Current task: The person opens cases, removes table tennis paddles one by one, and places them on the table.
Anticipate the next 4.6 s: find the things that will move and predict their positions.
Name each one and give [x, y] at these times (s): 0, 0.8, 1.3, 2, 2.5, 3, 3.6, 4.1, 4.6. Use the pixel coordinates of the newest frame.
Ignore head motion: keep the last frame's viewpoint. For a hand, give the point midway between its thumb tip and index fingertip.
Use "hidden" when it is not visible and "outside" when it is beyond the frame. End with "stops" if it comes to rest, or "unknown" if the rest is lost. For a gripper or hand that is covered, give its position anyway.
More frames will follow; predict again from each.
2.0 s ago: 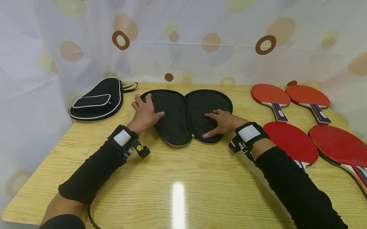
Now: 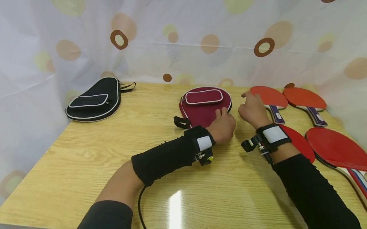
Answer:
maroon paddle case with black lining: [205, 109] [204, 112] [206, 112] [206, 115] [204, 116] [203, 117] stops
left hand: [231, 124] [222, 134] [209, 134] [196, 135] [191, 133] [184, 125] [184, 127] [208, 145] [207, 142]
right hand: [243, 101] [219, 111] [222, 114] [227, 118] [221, 119] [221, 127] [226, 131] [226, 135] [222, 139]

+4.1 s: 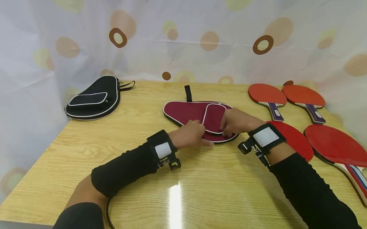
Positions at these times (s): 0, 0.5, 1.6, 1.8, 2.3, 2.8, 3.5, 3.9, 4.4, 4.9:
left hand: [208, 142] [206, 140] [207, 131] [206, 131] [205, 128] [201, 127] [197, 126] [201, 137] [203, 140] [202, 131]
right hand: [225, 132] [222, 137] [214, 138] [212, 136] [214, 125] [211, 128] [206, 131] [210, 140] [209, 139] [208, 132]

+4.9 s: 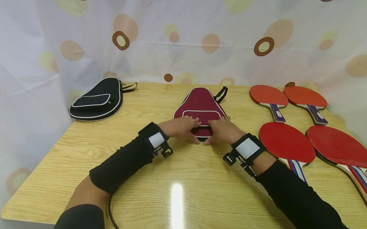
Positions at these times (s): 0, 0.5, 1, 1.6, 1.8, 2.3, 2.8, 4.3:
maroon paddle case with black lining: [201, 113] [199, 106] [199, 103] [199, 102] [199, 102] [196, 102] [184, 102] [152, 99]
left hand: [204, 132] [203, 123] [203, 120] [208, 119] [208, 120] [204, 119] [190, 119] [158, 115]
right hand: [210, 133] [209, 123] [209, 120] [211, 117] [212, 115] [215, 115] [218, 115] unknown

